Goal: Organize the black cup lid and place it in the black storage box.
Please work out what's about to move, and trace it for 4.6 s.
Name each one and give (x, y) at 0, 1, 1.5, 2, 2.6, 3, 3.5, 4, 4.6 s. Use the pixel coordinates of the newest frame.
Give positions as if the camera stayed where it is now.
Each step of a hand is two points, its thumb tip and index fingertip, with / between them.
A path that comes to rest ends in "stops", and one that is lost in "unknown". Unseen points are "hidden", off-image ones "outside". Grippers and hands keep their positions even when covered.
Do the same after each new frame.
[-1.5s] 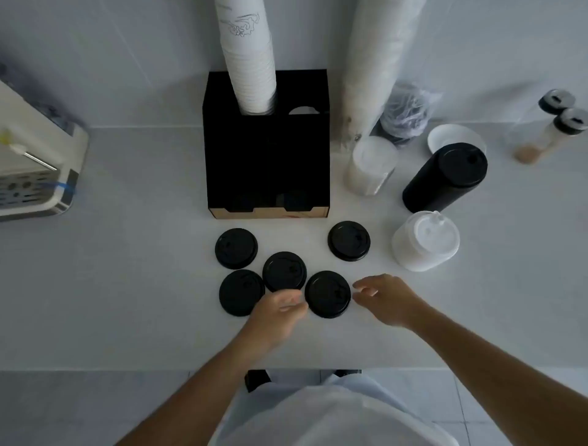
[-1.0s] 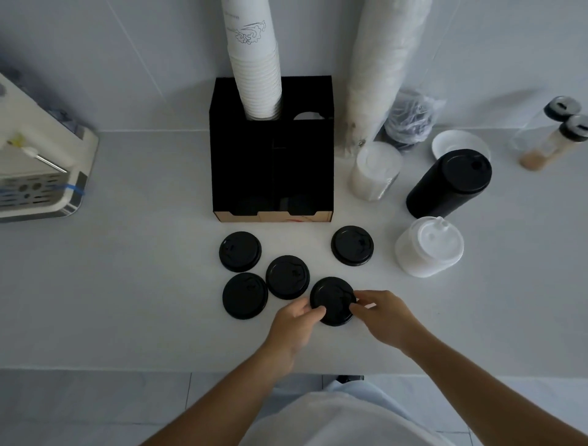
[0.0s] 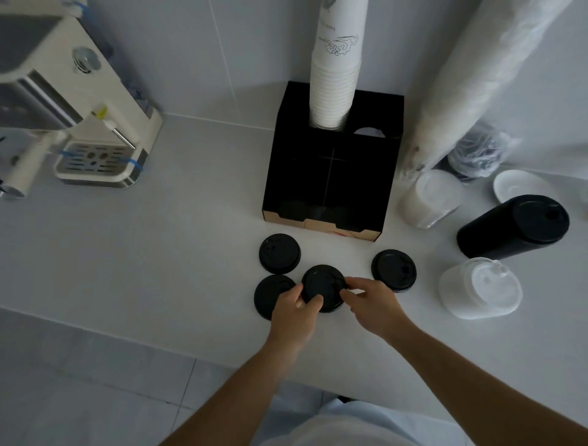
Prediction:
black cup lid: (324, 287) (336, 288) (399, 272) (398, 267) (393, 267) (358, 278) (304, 309) (271, 297) (266, 296)
left hand: (324, 297)/(323, 297) (327, 289)/(317, 276) (378, 267)/(376, 255) (383, 264)/(380, 258) (375, 271)/(381, 266) (340, 286)/(336, 275) (287, 307)/(283, 297) (256, 292)/(260, 289) (248, 289)/(250, 303)
right hand: (344, 290)/(335, 284) (356, 299)/(350, 286) (416, 287)/(413, 270) (415, 279)/(409, 265) (409, 273)/(413, 260) (374, 288)/(377, 267) (322, 317)/(320, 294) (289, 299)/(291, 286) (284, 298)/(282, 285)

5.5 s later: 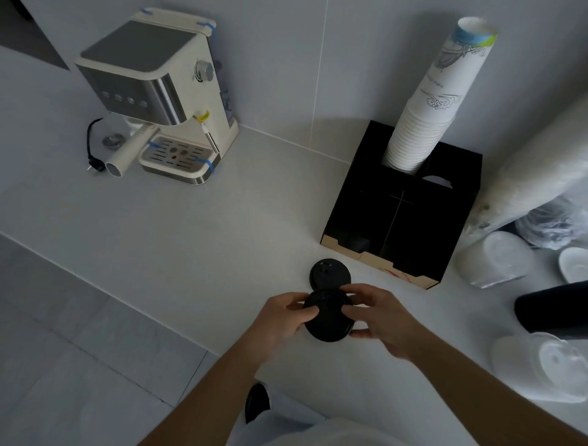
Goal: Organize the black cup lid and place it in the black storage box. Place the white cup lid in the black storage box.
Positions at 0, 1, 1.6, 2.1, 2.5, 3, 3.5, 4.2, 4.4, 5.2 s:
black cup lid: (328, 315) (328, 285) (325, 286) (327, 285) (349, 267) (359, 232) (353, 227) (360, 233) (361, 229) hidden
left hand: (317, 313)/(314, 301) (319, 285)/(313, 300) (315, 289)/(315, 297) (315, 275)/(313, 274) (336, 256)/(333, 254) (346, 241)/(342, 237) (349, 237)/(343, 234) (350, 198)/(357, 221) (353, 191)/(355, 214) (337, 196)/(353, 202)
right hand: (341, 313)/(337, 291) (343, 273)/(342, 263) (335, 283)/(337, 277) (338, 283)/(343, 268) (360, 265)/(361, 250) (371, 228)/(371, 222) (365, 219)/(365, 216) (352, 201)/(356, 219) (356, 197)/(361, 211) (496, 197)/(459, 203)

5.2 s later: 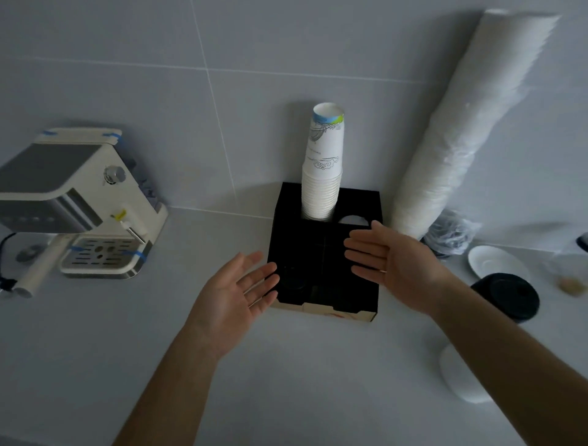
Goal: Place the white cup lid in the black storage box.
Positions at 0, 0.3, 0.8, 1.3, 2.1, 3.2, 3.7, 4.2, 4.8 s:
stack of white cup lids: (464, 377) (464, 377) (464, 377) (464, 377) (475, 368) (404, 281) (375, 217) (366, 191) (364, 200)
left hand: (246, 257)/(266, 256) (298, 262)/(317, 260) (407, 290)/(420, 296) (484, 346)/(455, 338) (483, 359)/(476, 356) (407, 276)/(404, 270) (373, 198)/(366, 200) (359, 190)/(359, 194) (354, 197)/(353, 201)
right hand: (370, 225)/(348, 235) (470, 250)/(436, 256) outside/(567, 316) (541, 367)/(525, 364) (508, 367)/(497, 364) (430, 277)/(423, 271) (389, 203)/(385, 188) (374, 171)/(372, 170) (365, 184)/(373, 182)

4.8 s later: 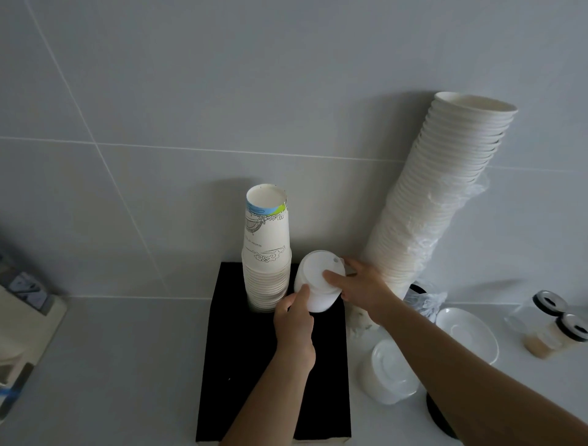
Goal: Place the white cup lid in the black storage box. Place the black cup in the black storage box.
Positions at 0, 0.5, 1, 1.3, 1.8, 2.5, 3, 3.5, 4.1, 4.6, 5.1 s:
stack of white cup lids: (321, 280) (315, 289) stops
tall black cup-shaped lid stack: (440, 416) (440, 416) (440, 416) (440, 416) (440, 416) (440, 416) (440, 416) (472, 399) (472, 398) (474, 398) (475, 408)
left hand: (308, 287)/(308, 288) (310, 285)/(318, 289) (310, 285)/(317, 289) (300, 295)/(307, 298) (257, 345)/(277, 337) (374, 426)/(390, 430) (454, 422)/(448, 419) (486, 382)/(461, 369) (496, 384)/(463, 394) (470, 372)/(453, 397) (470, 384)/(458, 403)
right hand: (321, 272)/(329, 264) (314, 290)/(326, 274) (317, 293)/(326, 284) (334, 288)/(339, 309) (408, 326)/(382, 328) outside/(575, 442) (573, 445)/(554, 430) (511, 390)/(505, 374) (513, 391)/(505, 380) (523, 396)/(512, 387) (523, 402)/(513, 391)

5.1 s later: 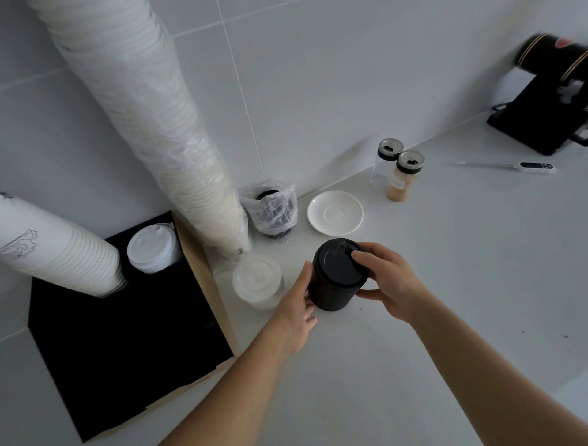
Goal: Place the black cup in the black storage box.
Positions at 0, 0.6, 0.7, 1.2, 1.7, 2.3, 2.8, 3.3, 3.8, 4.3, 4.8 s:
tall black cup-shaped lid stack: (338, 274) (305, 318) (289, 328) (189, 382) (129, 398) (85, 372) (87, 366) (87, 369) (94, 365) (74, 376) (78, 370)
left hand: (310, 262)/(320, 279) (258, 325)/(288, 331) (235, 344)/(268, 343) (117, 438)/(173, 406) outside/(123, 432) (31, 441)/(88, 410) (52, 414)/(93, 396) (34, 401)/(85, 381) (51, 397)/(87, 374) (41, 387)/(74, 373) (16, 401)/(60, 386)
right hand: (352, 255)/(346, 249) (314, 301)/(306, 290) (295, 312)/(286, 301) (172, 368)/(160, 361) (92, 384)/(97, 378) (50, 361)/(43, 353) (49, 352)/(38, 345) (57, 361)/(42, 354) (61, 362)/(56, 346) (31, 369)/(46, 351) (48, 347)/(66, 324)

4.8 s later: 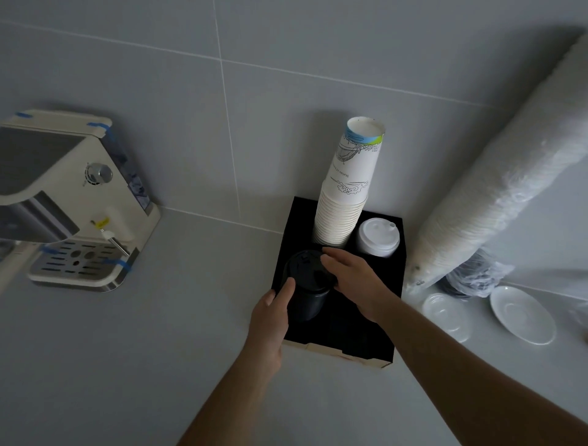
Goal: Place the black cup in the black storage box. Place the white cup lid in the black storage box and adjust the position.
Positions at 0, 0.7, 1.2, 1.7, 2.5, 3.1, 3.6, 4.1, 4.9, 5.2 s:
stack of translucent white lids: (445, 317) (445, 317) (445, 317) (442, 321) (444, 320) (468, 319) (440, 314) (371, 308) (359, 317) (366, 314)
left hand: (295, 277)/(292, 284) (335, 298)/(350, 299) (431, 326)/(426, 333) (441, 320)/(412, 312) (439, 304)/(425, 313) (466, 310)/(441, 314) (426, 318)/(422, 317) (362, 320)/(359, 312) (358, 321)/(350, 325) (365, 310)/(354, 315)
right hand: (320, 257)/(319, 248) (465, 282)/(439, 276) (516, 325)/(507, 322) (456, 317)/(460, 312) (455, 316)/(448, 317) (486, 316)/(476, 313) (460, 313)/(452, 306) (385, 302)/(378, 292) (377, 309)/(375, 291) (403, 324)/(400, 311)

